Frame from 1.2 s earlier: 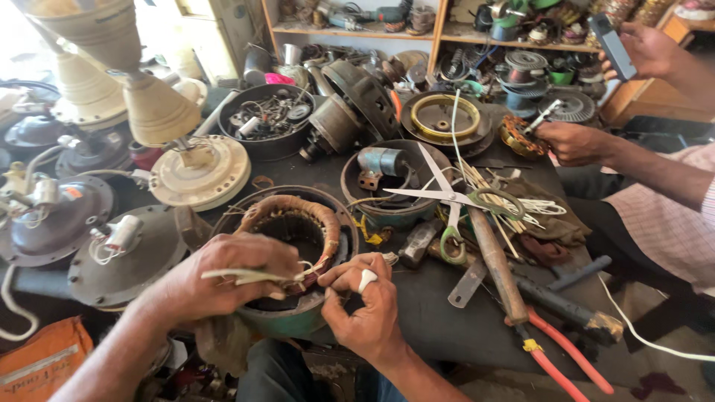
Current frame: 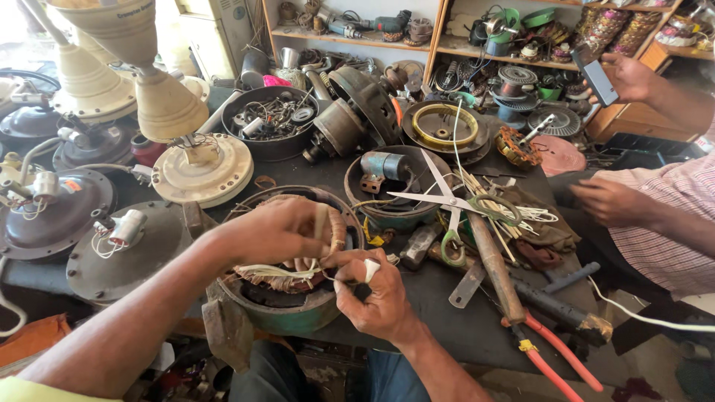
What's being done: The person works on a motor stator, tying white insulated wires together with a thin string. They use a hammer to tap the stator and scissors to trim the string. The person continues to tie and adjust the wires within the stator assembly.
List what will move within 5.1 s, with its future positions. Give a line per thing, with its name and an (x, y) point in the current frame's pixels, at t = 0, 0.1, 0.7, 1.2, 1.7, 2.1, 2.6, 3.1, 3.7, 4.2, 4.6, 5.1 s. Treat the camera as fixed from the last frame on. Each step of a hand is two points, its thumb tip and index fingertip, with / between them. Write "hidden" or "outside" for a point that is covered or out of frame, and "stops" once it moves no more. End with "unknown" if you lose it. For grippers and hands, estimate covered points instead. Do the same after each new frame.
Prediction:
white insulated wire bundle: (285, 272) (290, 275) (296, 274) (296, 273) (296, 276) (299, 277) (297, 275) (294, 275) (297, 278) stops
thin string: (325, 274) (327, 273) (330, 275) (330, 273) (328, 275) (328, 277) (321, 269) (320, 270) (334, 253) (331, 237) (328, 251) (327, 259)
left hand: (322, 256)/(317, 248) (314, 259)/(313, 251) (305, 269)/(321, 263) (306, 253)/(322, 251) (303, 256)/(320, 257) (310, 259)/(323, 257) (313, 250)/(328, 248) (321, 245)/(328, 238) (321, 260)/(335, 235) (322, 258)/(337, 227) (324, 259)/(335, 232) (323, 256)/(328, 244)
right hand: (339, 288)/(343, 282) (342, 287)/(344, 283) (342, 287)/(348, 287) (340, 287)/(346, 286) (342, 288)/(346, 289) (341, 292)/(345, 293) (337, 301)/(339, 296) (337, 298)/(335, 289) (345, 255)/(346, 248) (343, 249)/(339, 233) (328, 268)/(329, 253) (337, 262)/(339, 256)

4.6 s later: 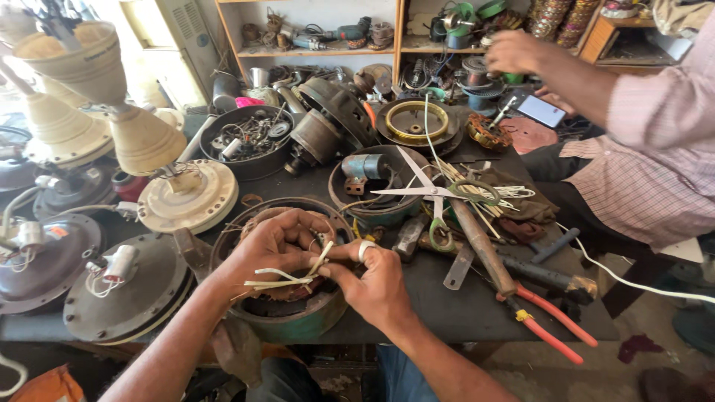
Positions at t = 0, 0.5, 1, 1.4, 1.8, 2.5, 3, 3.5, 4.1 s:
thin string: (321, 252) (321, 260) (323, 257) (319, 268) stops
left hand: (318, 261)/(325, 234) (316, 258)/(320, 247) (314, 263)/(314, 247) (313, 264)/(314, 253) (311, 267)/(318, 259) (316, 261)/(321, 254) (312, 262)/(315, 255) (317, 264)/(319, 252) (297, 266)/(310, 259)
right hand: (323, 268)/(322, 253) (331, 261)/(332, 255) (331, 253)/(331, 245) (323, 274)/(335, 238) (323, 269)/(340, 238) (323, 270)/(353, 233) (324, 268)/(358, 233) (326, 269)/(356, 238) (325, 270)/(356, 241)

